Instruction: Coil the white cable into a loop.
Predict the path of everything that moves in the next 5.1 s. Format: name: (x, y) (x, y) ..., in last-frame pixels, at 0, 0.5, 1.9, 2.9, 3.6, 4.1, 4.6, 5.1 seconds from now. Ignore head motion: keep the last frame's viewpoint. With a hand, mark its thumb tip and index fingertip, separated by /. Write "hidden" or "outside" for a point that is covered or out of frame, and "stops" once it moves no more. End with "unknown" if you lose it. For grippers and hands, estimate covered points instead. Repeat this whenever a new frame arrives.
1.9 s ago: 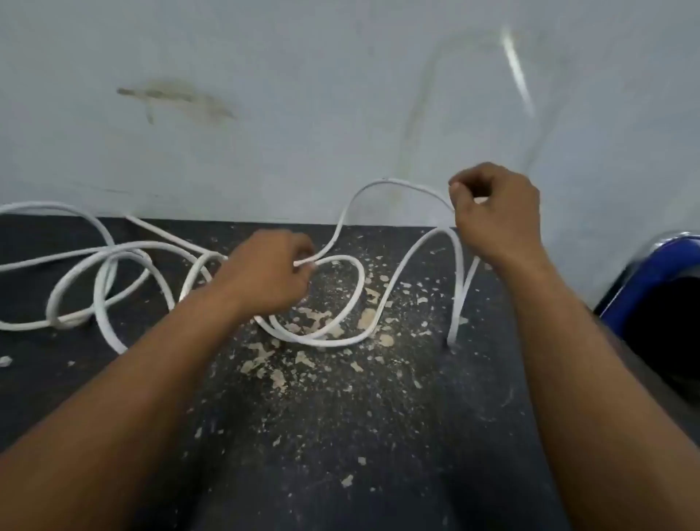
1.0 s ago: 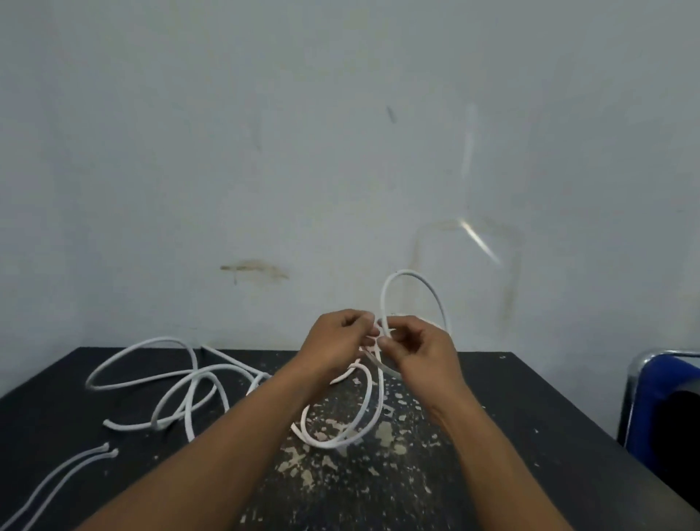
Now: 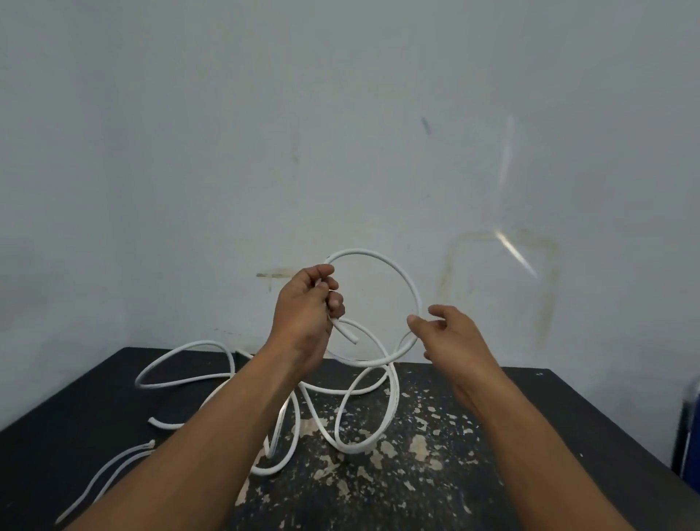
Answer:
long white cable: (366, 361) (358, 352) (348, 365) (306, 367) (337, 394) (334, 401) (338, 388) (344, 378)
left hand: (320, 291)/(332, 274) (342, 332)/(338, 304) (352, 323)/(363, 371) (289, 295)/(273, 335) (336, 326)/(367, 359) (345, 322)/(347, 356) (347, 353)/(344, 351) (339, 316)/(330, 334)
right hand: (409, 316)/(424, 310) (411, 303)/(403, 309) (351, 323)/(354, 310) (382, 354)/(382, 363) (337, 346)/(348, 317) (340, 354)/(356, 325) (367, 332)/(352, 326) (379, 332)/(369, 336)

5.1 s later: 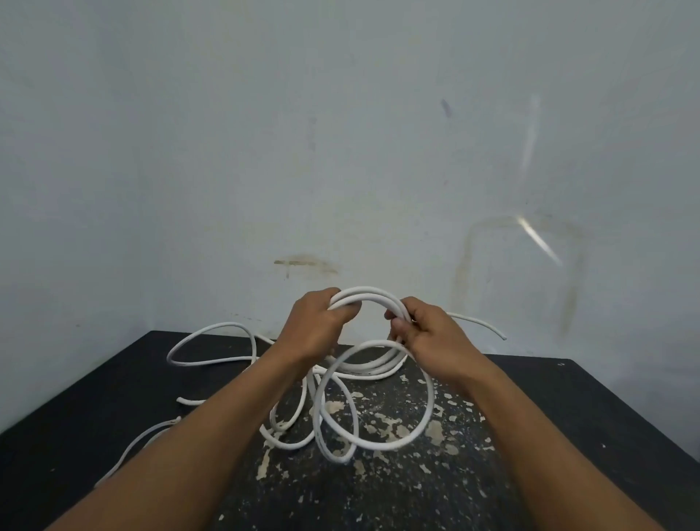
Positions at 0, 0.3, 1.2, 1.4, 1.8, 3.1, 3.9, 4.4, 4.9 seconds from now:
long white cable: (361, 361) (370, 379) (378, 324) (377, 323) (385, 315) (388, 300) (375, 291) (380, 332) (382, 321)
left hand: (356, 300)/(347, 318) (371, 321)/(352, 333) (353, 298)/(356, 309) (386, 323)/(354, 281) (355, 281)/(350, 253) (352, 293)/(359, 279) (331, 264)/(348, 283) (371, 276)/(369, 302) (377, 307)/(374, 291)
right hand: (396, 317)/(385, 321) (377, 328)/(371, 329) (429, 254)/(429, 289) (433, 256)/(428, 290) (432, 262)/(399, 288) (441, 259)/(420, 287) (418, 280)/(393, 307) (381, 276)/(381, 288) (400, 261)/(392, 287)

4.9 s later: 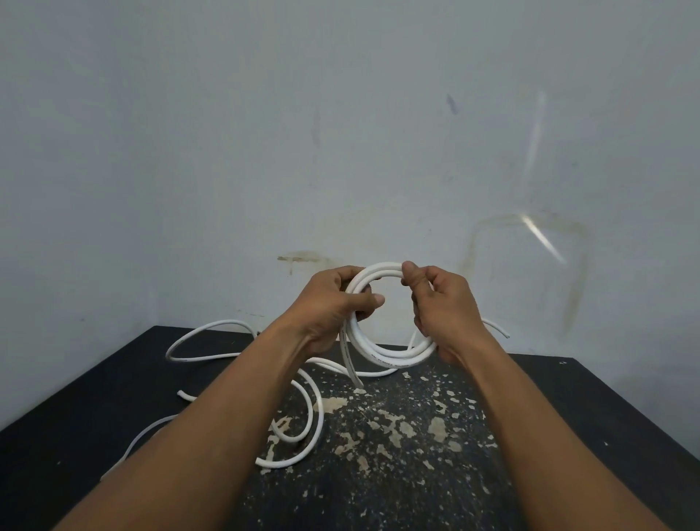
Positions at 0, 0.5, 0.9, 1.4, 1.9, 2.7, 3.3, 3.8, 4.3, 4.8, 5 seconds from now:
long white cable: (388, 317) (382, 324) (388, 302) (392, 293) (362, 299) (336, 288) (346, 327) (364, 345) (365, 369) (386, 379) (390, 374)
left hand: (383, 303)/(380, 288) (369, 317)/(366, 267) (387, 282)/(341, 291) (346, 279)/(384, 304) (352, 268)/(339, 308) (315, 249)/(298, 286) (342, 298)/(319, 313) (373, 320)/(361, 335) (366, 346)/(343, 348) (358, 348)/(360, 351) (347, 316)/(334, 323)
right hand: (406, 258)/(399, 284) (401, 268)/(392, 295) (427, 252)/(411, 275) (444, 263)/(416, 277) (415, 278)/(387, 287) (382, 318)/(376, 304) (411, 299)/(397, 306) (396, 299)/(382, 298) (350, 344)/(354, 313) (365, 351)/(366, 324) (379, 338)/(382, 323)

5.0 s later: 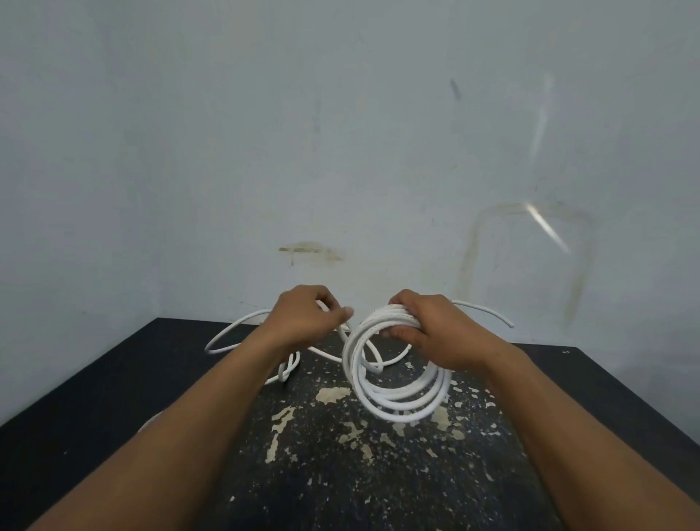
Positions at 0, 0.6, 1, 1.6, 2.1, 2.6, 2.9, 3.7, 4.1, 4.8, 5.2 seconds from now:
long white cable: (394, 363) (417, 286) (418, 252) (424, 271) (393, 283) (374, 329) (383, 352) (388, 320) (375, 294) (332, 295) (355, 311)
left hand: (350, 305)/(337, 313) (321, 360)/(339, 321) (371, 375)/(371, 294) (350, 260)/(358, 292) (385, 277)/(360, 285) (359, 306)/(357, 308) (370, 323)/(370, 328) (374, 329)/(365, 327) (368, 313)/(359, 311) (329, 309)/(335, 309) (340, 313)/(333, 317)
right hand: (383, 328)/(386, 313) (434, 258)/(433, 274) (437, 235)/(436, 247) (442, 243)/(443, 255) (423, 251)/(425, 265) (387, 327)/(386, 330) (379, 325)/(382, 318) (410, 277)/(410, 297) (410, 271)/(397, 291) (376, 301)/(355, 313) (396, 278)/(369, 291)

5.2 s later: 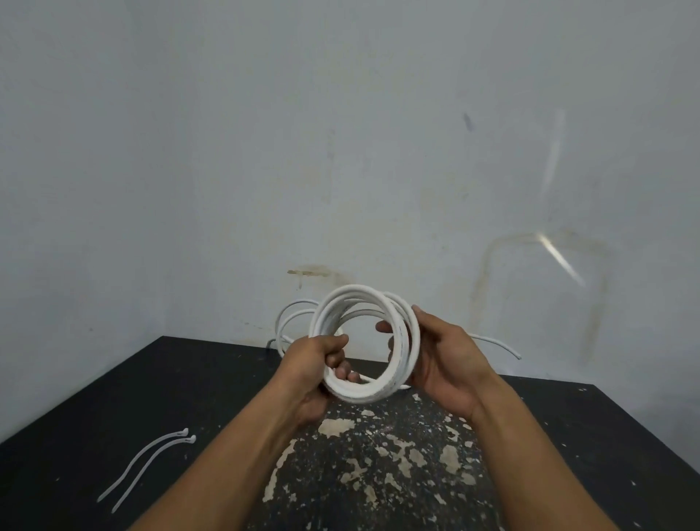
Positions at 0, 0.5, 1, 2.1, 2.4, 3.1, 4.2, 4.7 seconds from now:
long white cable: (363, 343) (364, 359) (373, 375) (366, 338) (326, 301) (297, 326) (357, 336) (366, 331)
left hand: (348, 344)/(340, 349) (337, 337)/(335, 336) (351, 344)/(355, 346) (330, 303)/(337, 313) (309, 284)/(307, 300) (294, 327)/(304, 338) (333, 306)/(320, 326) (390, 372)/(374, 362)
right hand: (407, 310)/(378, 323) (409, 335)/(394, 330) (413, 321)/(394, 322) (395, 295)/(367, 293) (358, 328)/(334, 335) (390, 319)/(388, 315) (357, 313)/(353, 306) (370, 299)/(373, 295)

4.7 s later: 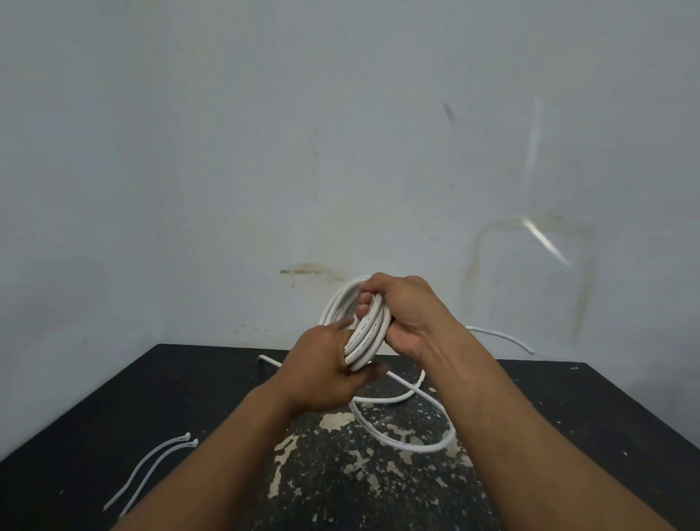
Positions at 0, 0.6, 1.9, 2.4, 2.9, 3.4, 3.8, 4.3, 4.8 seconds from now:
long white cable: (359, 324) (335, 307) (341, 344) (361, 340) (354, 340) (357, 337) (352, 318) (294, 261) (323, 287)
left hand: (385, 362)/(369, 354) (352, 296)/(351, 320) (325, 299)/(358, 349) (356, 317)/(349, 334) (328, 318)/(349, 315) (363, 353)/(358, 352) (344, 309)/(339, 328) (311, 237)/(308, 254) (370, 319)/(330, 325)
right hand: (361, 293)/(363, 288) (363, 310)/(363, 282) (340, 322)/(344, 314) (366, 330)/(383, 285) (373, 314)/(368, 323) (377, 325)/(374, 326) (375, 305)/(374, 320) (378, 362)/(373, 359) (359, 408)/(353, 419)

